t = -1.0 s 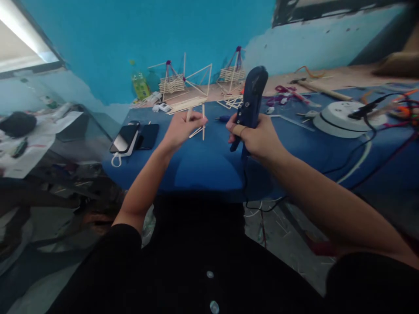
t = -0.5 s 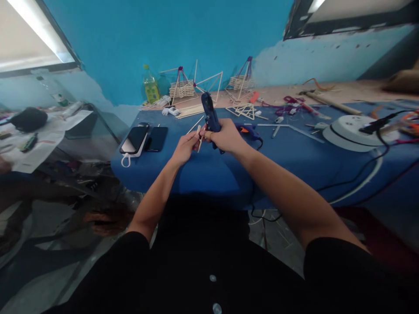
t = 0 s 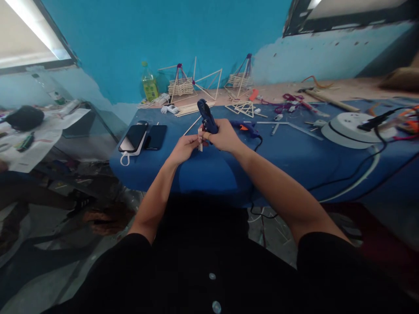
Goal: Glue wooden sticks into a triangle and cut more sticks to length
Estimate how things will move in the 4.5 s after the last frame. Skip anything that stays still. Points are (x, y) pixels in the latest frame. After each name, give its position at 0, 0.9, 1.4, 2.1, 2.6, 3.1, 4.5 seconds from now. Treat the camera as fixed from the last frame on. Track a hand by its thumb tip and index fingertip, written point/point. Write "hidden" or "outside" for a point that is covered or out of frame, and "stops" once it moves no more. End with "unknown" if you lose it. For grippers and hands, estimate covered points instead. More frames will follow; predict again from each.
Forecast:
dark blue hand cutter: (208, 119) (213, 124) (212, 125) (211, 122) (219, 134) (215, 137) (248, 143)
short wooden stick: (202, 140) (203, 142) (203, 142) (203, 142) (204, 141) (203, 140) (235, 143)
short wooden stick: (199, 140) (201, 142) (201, 142) (202, 142) (202, 141) (201, 140) (233, 144)
left hand: (205, 138)/(203, 147) (206, 144)/(200, 144) (206, 144)/(202, 144) (206, 143)/(202, 148) (204, 142)/(205, 144) (204, 142)/(204, 145) (227, 151)/(228, 156)
right hand: (197, 136)/(200, 132) (201, 142)/(204, 136) (202, 143)/(204, 137) (201, 142)/(205, 136) (225, 147)/(226, 132) (221, 150)/(225, 138) (247, 154)/(253, 157)

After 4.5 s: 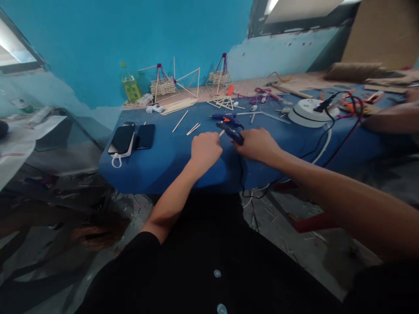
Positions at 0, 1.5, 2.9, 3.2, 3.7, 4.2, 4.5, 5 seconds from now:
dark blue hand cutter: (232, 133) (225, 147) (237, 183) (232, 193) (231, 189) (224, 179) (231, 141) (210, 106)
short wooden stick: (221, 134) (203, 166) (192, 129) (188, 130) (188, 130) (188, 130) (188, 130) hidden
short wooden stick: (219, 134) (202, 166) (188, 127) (180, 123) (179, 124) (178, 125) (184, 123) (191, 134)
long wooden stick: (180, 121) (180, 121) (180, 121) (180, 121) (180, 121) (179, 121) (191, 100) (197, 120)
left hand: (215, 142)/(216, 146) (204, 172)/(203, 173) (184, 129)/(185, 131) (176, 124)/(176, 125) (173, 130)/(174, 128) (172, 133)/(173, 129) (184, 126)/(180, 130) (192, 137)/(190, 137)
right hand: (232, 142)/(237, 145) (200, 157)/(205, 159) (217, 185)/(217, 182) (212, 195)/(213, 191) (212, 192)/(212, 187) (205, 185)/(204, 180) (207, 148)/(209, 152) (190, 116)/(198, 121)

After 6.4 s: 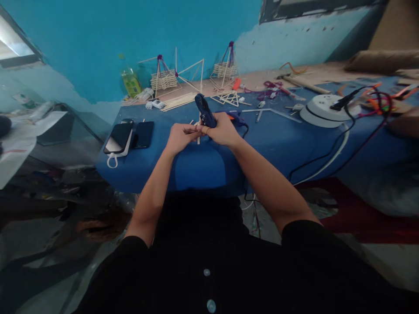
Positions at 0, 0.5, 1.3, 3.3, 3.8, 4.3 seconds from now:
dark blue hand cutter: (205, 112) (230, 104) (204, 122) (221, 126) (240, 128) (225, 115)
short wooden stick: (198, 133) (198, 132) (195, 127) (172, 122) hidden hidden
long wooden stick: (200, 120) (200, 114) (198, 108) (173, 121) hidden hidden
left hand: (203, 134)/(201, 133) (201, 132)/(199, 133) (196, 128)/(196, 131) (174, 119)/(172, 120) (181, 115)/(183, 109) unknown
right hand: (196, 129)/(199, 127) (226, 122)/(226, 113) (211, 133)/(213, 125) (215, 142)/(224, 141) (228, 145)/(245, 143) (212, 130)/(222, 126)

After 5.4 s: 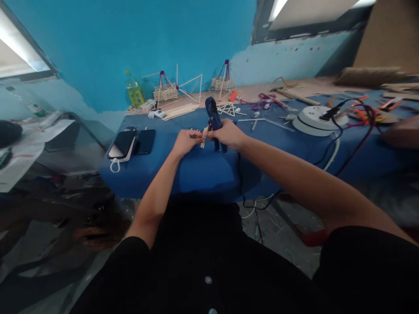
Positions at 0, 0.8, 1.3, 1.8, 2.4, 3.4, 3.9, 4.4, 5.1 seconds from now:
dark blue hand cutter: (214, 120) (209, 120) (223, 113) (232, 126) (212, 136) (216, 130) (336, 51) (405, 172) (320, 177)
short wooden stick: (202, 139) (202, 138) (205, 138) (201, 138) (202, 137) (205, 135) (201, 138) (186, 121) hidden
long wooden stick: (204, 139) (203, 138) (206, 138) (203, 138) (203, 137) (206, 135) (202, 138) (188, 120) (188, 134)
left hand: (207, 140)/(205, 139) (208, 141)/(202, 139) (207, 142)/(204, 141) (205, 140)/(201, 142) (205, 141)/(201, 142) (205, 140)/(205, 140) (205, 140)/(202, 140) (189, 127)/(188, 125) (183, 134)/(184, 133)
right hand: (202, 136)/(207, 133) (203, 139)/(206, 135) (212, 124)/(218, 121) (225, 141)/(229, 134) (216, 148)/(222, 138) (225, 144)/(226, 135) (276, 78)/(280, 90) (398, 161)/outside (284, 172)/(297, 162)

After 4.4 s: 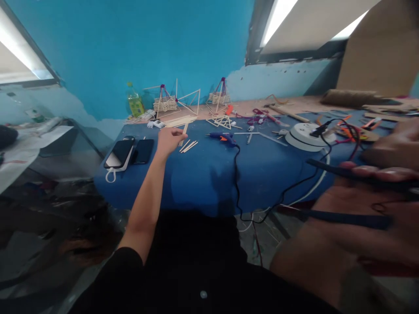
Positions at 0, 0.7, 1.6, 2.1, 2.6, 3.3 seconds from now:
dark blue hand cutter: (386, 196) (312, 194) (291, 201) (282, 200) (278, 195) (221, 140)
long wooden stick: (185, 133) (185, 145) stops
left hand: (187, 139)/(186, 137) (181, 145)/(181, 144) (171, 124)/(173, 122) (170, 132)/(172, 131) unknown
right hand: (379, 186)/(395, 162) (278, 188)/(290, 179) (267, 195)/(270, 186) (256, 200)/(259, 189) (253, 195)/(254, 186) (203, 147)/(209, 147)

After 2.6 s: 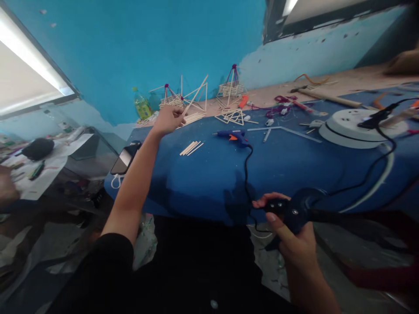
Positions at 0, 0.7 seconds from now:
dark blue hand cutter: (298, 212) (223, 143)
right hand: (264, 210)/(266, 197) (203, 151)/(210, 151)

